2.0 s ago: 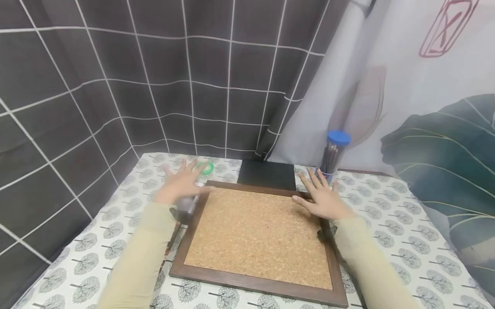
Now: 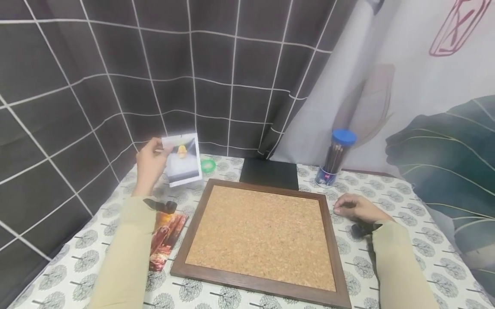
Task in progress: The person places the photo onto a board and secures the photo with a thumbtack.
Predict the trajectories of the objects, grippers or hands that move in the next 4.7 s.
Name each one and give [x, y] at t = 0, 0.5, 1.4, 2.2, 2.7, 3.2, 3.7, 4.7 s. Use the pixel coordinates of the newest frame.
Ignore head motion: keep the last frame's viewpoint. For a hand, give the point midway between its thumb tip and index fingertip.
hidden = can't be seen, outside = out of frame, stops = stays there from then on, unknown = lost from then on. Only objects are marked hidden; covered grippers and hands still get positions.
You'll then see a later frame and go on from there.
white-bordered photo of a yellow duck: [183, 160] [225, 181] [235, 205] [233, 207] [233, 208] [234, 210] [233, 214] [234, 217]
small thumbtack: hidden hidden hidden hidden [332, 210] [310, 188] [250, 178] [240, 195]
left hand: [173, 145] [217, 161] [232, 187] [232, 190] [232, 191] [233, 193] [233, 197] [233, 199]
right hand: [339, 210] [341, 214] [337, 211] [338, 215] [338, 211] [314, 190] [254, 179] [243, 195]

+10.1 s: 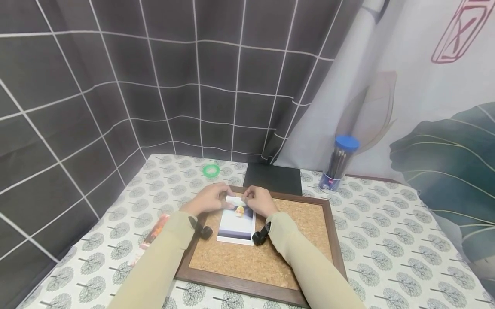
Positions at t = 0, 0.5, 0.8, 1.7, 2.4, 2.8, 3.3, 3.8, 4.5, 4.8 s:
photo of a dog in autumn leaves: [155, 232] [155, 232] [155, 232] [155, 232] [155, 232] [155, 232] [155, 232] [155, 232] [175, 244] [172, 243]
left hand: [236, 203] [236, 203] [237, 203] [237, 203] [237, 203] [235, 200] [184, 200] [172, 221] stops
right hand: [247, 200] [247, 200] [248, 200] [249, 200] [248, 199] [248, 198] [248, 198] [247, 198] [250, 196] [300, 194]

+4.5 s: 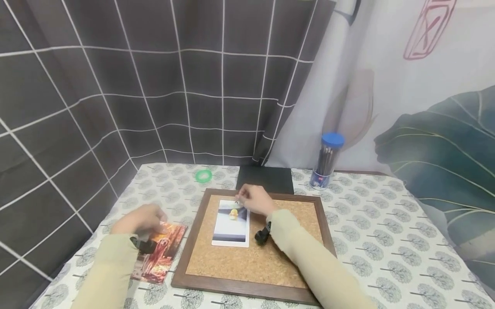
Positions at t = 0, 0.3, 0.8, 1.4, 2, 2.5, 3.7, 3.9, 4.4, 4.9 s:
photo of a dog in autumn leaves: [159, 251] [156, 250] [161, 247] [163, 245] [161, 248] [163, 244] [281, 224] [278, 222] [272, 223] [272, 224]
left hand: [163, 230] [163, 230] [166, 230] [167, 232] [167, 232] [165, 225] [272, 206] [270, 206] [268, 205] [266, 202]
right hand: [242, 198] [291, 193] [341, 210] [339, 214] stops

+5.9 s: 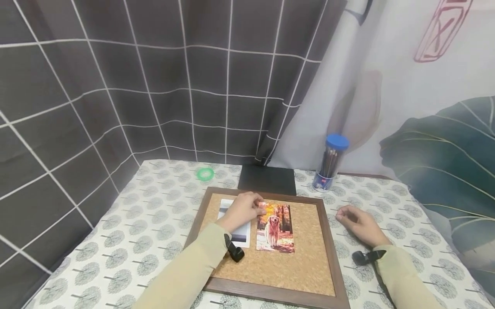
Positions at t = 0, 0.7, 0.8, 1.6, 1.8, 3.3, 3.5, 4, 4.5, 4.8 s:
small thumbtack: [336, 217] [323, 207] [313, 203] [278, 205] [276, 206] stops
right hand: [341, 216] [327, 208] [316, 205] [280, 207] stops

